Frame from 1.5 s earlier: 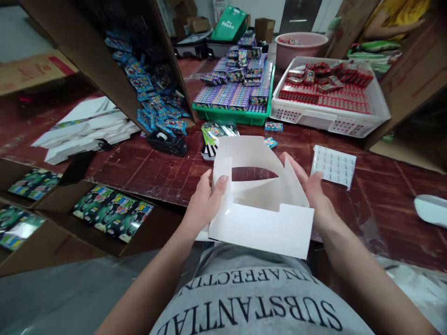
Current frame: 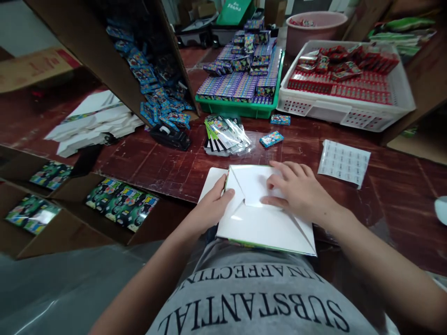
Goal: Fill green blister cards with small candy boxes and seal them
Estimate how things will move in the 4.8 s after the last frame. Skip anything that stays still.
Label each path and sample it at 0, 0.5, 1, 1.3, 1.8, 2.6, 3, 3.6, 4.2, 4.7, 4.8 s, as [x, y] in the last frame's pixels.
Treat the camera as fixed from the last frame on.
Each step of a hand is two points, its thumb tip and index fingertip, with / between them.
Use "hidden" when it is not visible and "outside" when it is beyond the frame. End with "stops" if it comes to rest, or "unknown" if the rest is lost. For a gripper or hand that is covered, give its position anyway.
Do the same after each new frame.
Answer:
white folding display box: [264, 209] [253, 210] outside [86, 143] [102, 163] [114, 160] stops
blue candy box: hidden hidden hidden hidden hidden hidden [238, 93] [286, 131] [292, 136] stops
handful of blue candy boxes: hidden hidden hidden hidden hidden hidden hidden [164, 50] [256, 124] stops
green blister card in clear sleeve: hidden hidden hidden hidden hidden hidden hidden hidden hidden [217, 129] [229, 140]
left hand: [233, 190]/[228, 174] [184, 240]/[180, 187] [21, 178]/outside [109, 167]/[123, 147] [143, 168]/[140, 146] [155, 76]/[152, 67] unknown
right hand: [266, 200]/[272, 188] [260, 199]/[272, 186] [224, 168]/[219, 156] [207, 145]/[198, 131] [167, 94]/[166, 80] [170, 103]/[166, 102] [248, 97]/[241, 86] [293, 134]/[284, 128] [294, 129]/[293, 127] [240, 128]/[235, 114] [240, 129]/[236, 119]

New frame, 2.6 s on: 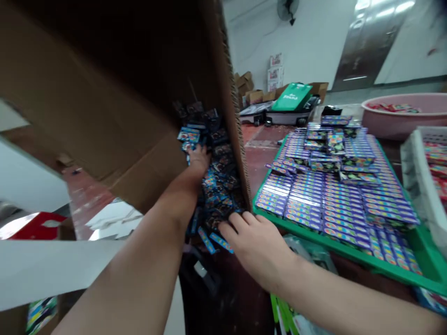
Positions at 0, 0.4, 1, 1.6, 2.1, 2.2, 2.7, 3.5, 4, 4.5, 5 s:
blue candy box: hidden [429, 326] outside outside outside stops
handful of blue candy boxes: hidden hidden [237, 205] [412, 327] stops
right hand: [231, 237]/[224, 230] outside outside outside outside outside unknown

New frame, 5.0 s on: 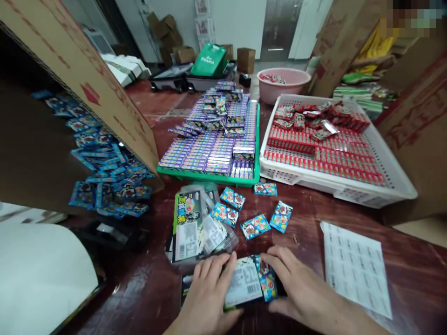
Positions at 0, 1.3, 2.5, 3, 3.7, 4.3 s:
green blister card in clear sleeve: [227, 284] [226, 290] [232, 293] [246, 289] [276, 309] [279, 286]
blue candy box: [266, 277] [274, 296] hidden hidden hidden hidden
purple candy box: hidden hidden [241, 156] [292, 283] [333, 320] [341, 297]
left hand: [234, 309]/[238, 257] [240, 310]/[248, 271] [243, 317]/[260, 275] [254, 314]/[263, 260] [284, 334]/[306, 289] [292, 311]/[305, 269]
right hand: [279, 306]/[260, 258] [294, 322]/[268, 278] [243, 158]/[241, 159] [320, 308]/[300, 291] [342, 334]/[323, 285] [344, 315]/[339, 279]

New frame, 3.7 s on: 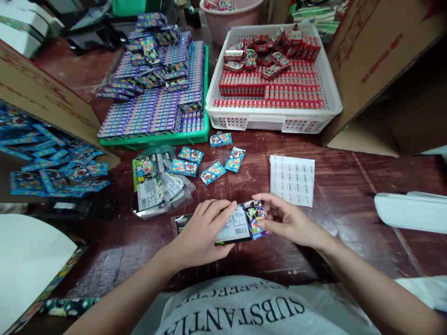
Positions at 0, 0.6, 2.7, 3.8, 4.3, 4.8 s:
green blister card in clear sleeve: [217, 224] [220, 208] [210, 207] hidden hidden hidden
purple candy box: [256, 219] [263, 203] hidden hidden hidden hidden
stack of red candy boxes: hidden hidden [282, 67] hidden hidden [258, 149]
left hand: [226, 238]/[238, 205] [233, 224]/[238, 192] [226, 216]/[232, 189] unknown
right hand: [260, 225]/[253, 200] [263, 213]/[265, 193] [272, 74]/[292, 50] [353, 55]/[404, 18] unknown

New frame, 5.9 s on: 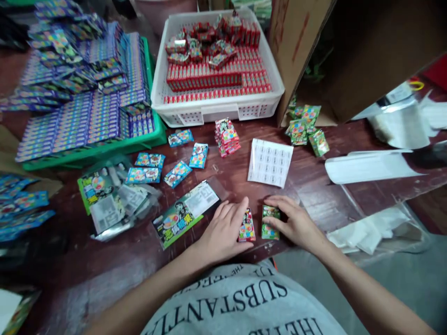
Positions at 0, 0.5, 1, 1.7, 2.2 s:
green blister card in clear sleeve: [187, 213] [187, 213] [187, 213] [198, 234] [201, 230]
red candy box: [246, 225] [248, 229] [254, 225] [234, 221] hidden
green candy box: [270, 222] [265, 226] [272, 225] [249, 217] [240, 221]
left hand: [252, 247]/[249, 201] [249, 246]/[247, 200] [235, 242]/[222, 192] [205, 248]/[214, 215] [208, 246]/[216, 213]
right hand: [268, 223]/[265, 203] [265, 256]/[258, 201] [265, 240]/[259, 204] [246, 233]/[229, 202] [250, 237]/[234, 210]

